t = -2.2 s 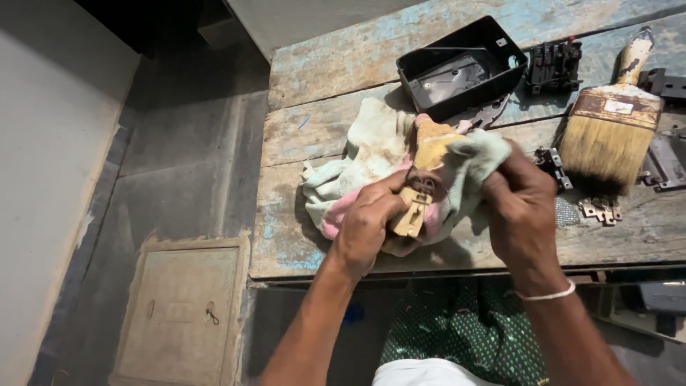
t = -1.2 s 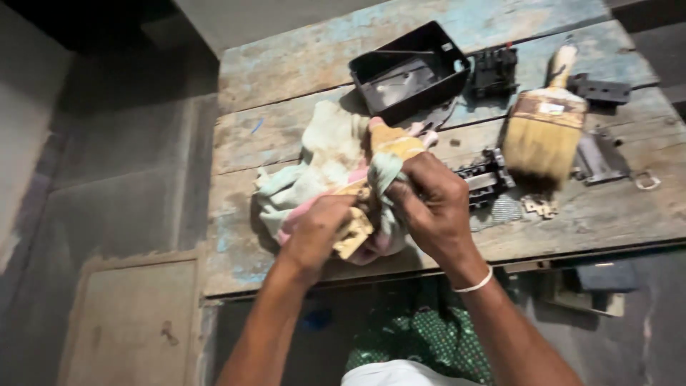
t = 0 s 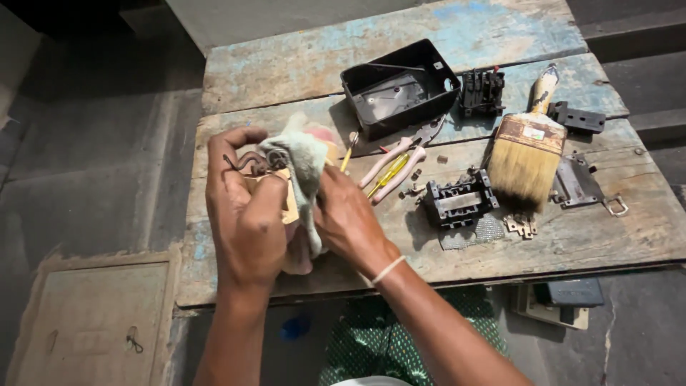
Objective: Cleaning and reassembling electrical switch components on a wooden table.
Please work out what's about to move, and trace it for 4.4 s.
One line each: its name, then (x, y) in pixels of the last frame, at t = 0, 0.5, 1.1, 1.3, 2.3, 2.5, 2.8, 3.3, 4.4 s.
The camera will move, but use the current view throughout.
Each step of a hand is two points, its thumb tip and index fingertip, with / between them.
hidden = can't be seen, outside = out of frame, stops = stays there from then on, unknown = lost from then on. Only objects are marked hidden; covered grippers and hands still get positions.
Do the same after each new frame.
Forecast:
striped green, pink and yellow cloth: (302, 177) (287, 180) (287, 185) (290, 190) (289, 180) (269, 184) (265, 191) (263, 192) (256, 200)
beige coil bobbin with wires: (279, 193) (297, 195) (281, 192) (273, 188) (308, 197) (310, 189) (311, 184) stops
green-handled screwdriver: (347, 157) (347, 157) (345, 190) (343, 204) (412, 122) (386, 149) (349, 164) (477, 123) (412, 193)
left hand: (270, 179)/(266, 141) (305, 196)/(295, 181) (289, 196)/(274, 175) (282, 193)/(270, 173) (295, 196)/(307, 168) (304, 197)/(313, 142) (323, 199)/(317, 150) (316, 195)/(313, 149) (319, 198)/(319, 144)
right hand: (308, 196)/(308, 171) (347, 219)/(345, 189) (336, 172)/(324, 160) (351, 170)/(332, 165) (381, 153)/(396, 153) (353, 187)/(366, 182) (336, 199)/(341, 189) (462, 138)/(443, 150) (368, 188)/(359, 181)

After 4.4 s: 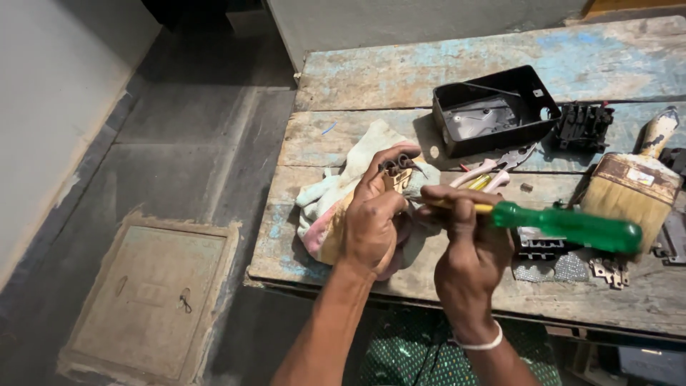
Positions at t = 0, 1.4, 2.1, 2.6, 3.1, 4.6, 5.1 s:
striped green, pink and yellow cloth: (345, 193) (371, 188) (402, 201) (406, 203) (412, 202) (402, 201) (395, 202)
beige coil bobbin with wires: (401, 184) (470, 206) (515, 222) (522, 223) (523, 225) (495, 199) (497, 186)
green-handled screwdriver: (509, 214) (609, 212) (662, 235) outside outside outside (568, 230)
left hand: (402, 203)/(416, 151) (475, 199)/(482, 176) (521, 219)/(530, 190) (525, 218)/(531, 190) (525, 225)/(531, 190) (511, 193)/(501, 163) (526, 180)/(488, 168)
right hand: (463, 201)/(451, 193) (551, 198)/(519, 202) (586, 217)/(567, 217) (670, 249)/(644, 242) (654, 246)/(636, 248) (676, 227)/(654, 220) (508, 225)/(514, 195)

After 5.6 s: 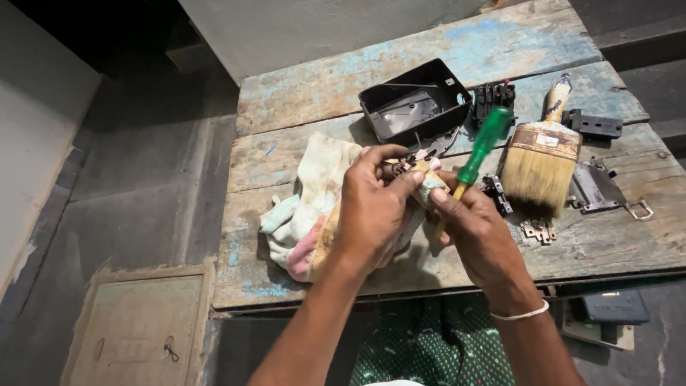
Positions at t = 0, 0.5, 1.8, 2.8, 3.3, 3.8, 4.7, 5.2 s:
striped green, pink and yellow cloth: (322, 206) (320, 206) (309, 220) (325, 229) (347, 203) (334, 197) (274, 219) (274, 219)
beige coil bobbin with wires: (421, 176) (415, 176) (372, 181) (299, 180) (293, 186) (292, 201) (358, 201) (347, 218)
green-handled screwdriver: (467, 176) (467, 176) (404, 191) (366, 165) (356, 222) (371, 216) (396, 207) (381, 207)
left hand: (422, 174)/(412, 152) (411, 168)/(411, 151) (385, 195)/(386, 150) (288, 198)/(293, 116) (271, 197)/(294, 127) (271, 217)/(290, 139) (351, 189)/(361, 160) (343, 205)/(345, 182)
right hand: (437, 193)/(420, 185) (426, 198)/(414, 173) (393, 214)/(384, 206) (354, 185)/(354, 167) (352, 247)/(370, 196) (306, 223)/(302, 200) (399, 219)/(400, 201) (394, 237)/(396, 198)

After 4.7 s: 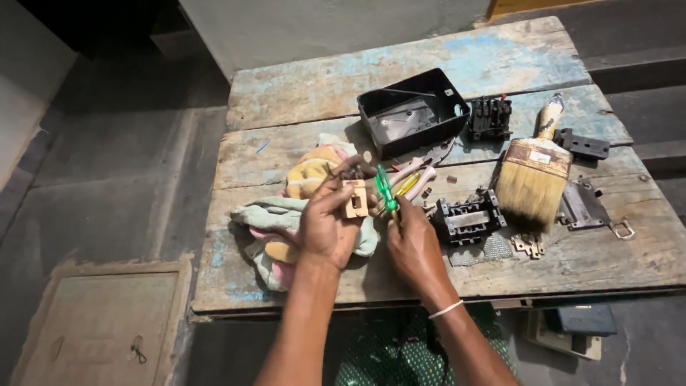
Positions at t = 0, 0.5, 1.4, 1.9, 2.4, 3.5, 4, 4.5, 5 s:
beige coil bobbin with wires: (355, 198) (340, 216) (389, 222) (385, 230) (389, 233) (393, 233) stops
green-handled screwdriver: (392, 206) (377, 205) (345, 197) stops
left hand: (349, 187)/(359, 159) (337, 203)/(338, 180) (354, 195)/(392, 175) (356, 199)/(394, 196) (360, 202)/(396, 204) (368, 200)/(398, 201) (366, 198)/(393, 187) (368, 201)/(395, 196) (374, 200)/(400, 194)
right hand: (393, 218)/(394, 200) (387, 235)/(390, 197) (378, 247)/(398, 199) (396, 228)/(404, 208) (408, 220)/(405, 210) (416, 210)/(407, 210) (410, 219)/(408, 209) (415, 216)/(409, 215) (406, 235)/(408, 196)

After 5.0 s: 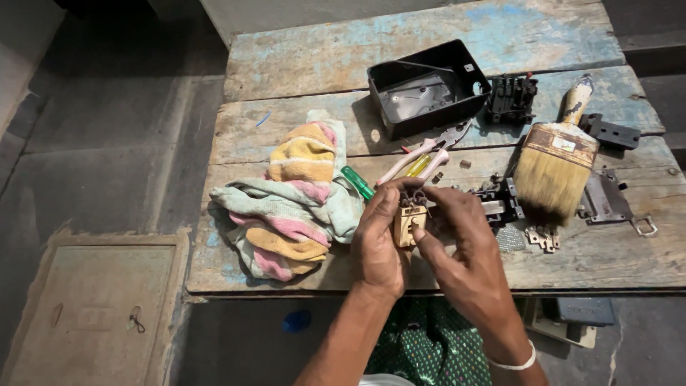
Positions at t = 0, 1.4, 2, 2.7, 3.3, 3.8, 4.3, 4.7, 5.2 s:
beige coil bobbin with wires: (411, 225) (554, 218) (519, 220) (507, 204) (500, 207) (480, 217) (476, 204) stops
black contactor housing with metal core: (493, 207) (492, 212) (470, 216) (453, 222) (424, 215) (453, 215) (451, 219) (441, 223) (451, 230)
wide paintbrush: (562, 148) (562, 148) (562, 148) (562, 148) (562, 148) (562, 148) (570, 141) (605, 141) (609, 145)
left hand: (387, 189)/(415, 184) (465, 234)/(456, 186) (460, 241)/(434, 195) (412, 191)/(437, 190) (417, 199)/(431, 184) (435, 204)/(435, 168) (441, 207)/(443, 168) (438, 210)/(441, 183) (448, 218)/(449, 194)
right hand: (420, 230)/(425, 187) (520, 211)/(540, 203) (484, 216)/(495, 195) (469, 207)/(473, 186) (503, 189)/(502, 169) (475, 205)/(487, 184) (512, 178)/(571, 152) (581, 150)/(618, 126) (590, 161)/(611, 137)

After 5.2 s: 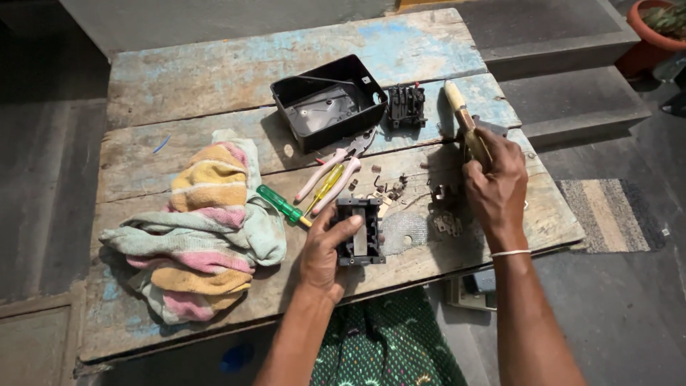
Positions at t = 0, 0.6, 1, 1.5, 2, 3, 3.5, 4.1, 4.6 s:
black contactor housing with metal core: (359, 232) (363, 232) (367, 232) (367, 236) (362, 229) (447, 172) (427, 181) (426, 178) (435, 182)
wide paintbrush: (476, 142) (426, 146) stops
left hand: (361, 221)/(359, 198) (363, 219)/(363, 202) (367, 219)/(361, 207) (363, 222)/(364, 199) (361, 216)/(353, 193) (451, 165)/(426, 140) (424, 172)/(405, 155) (424, 174)/(401, 154) (428, 178)/(440, 150)
right hand: (466, 155)/(477, 134) (398, 195)/(411, 159) (462, 128)/(464, 122) (452, 132)/(452, 126) (441, 161)/(436, 170) (471, 169)/(467, 165) (452, 166)/(451, 165) (456, 165)/(453, 166) (443, 182)/(433, 169)

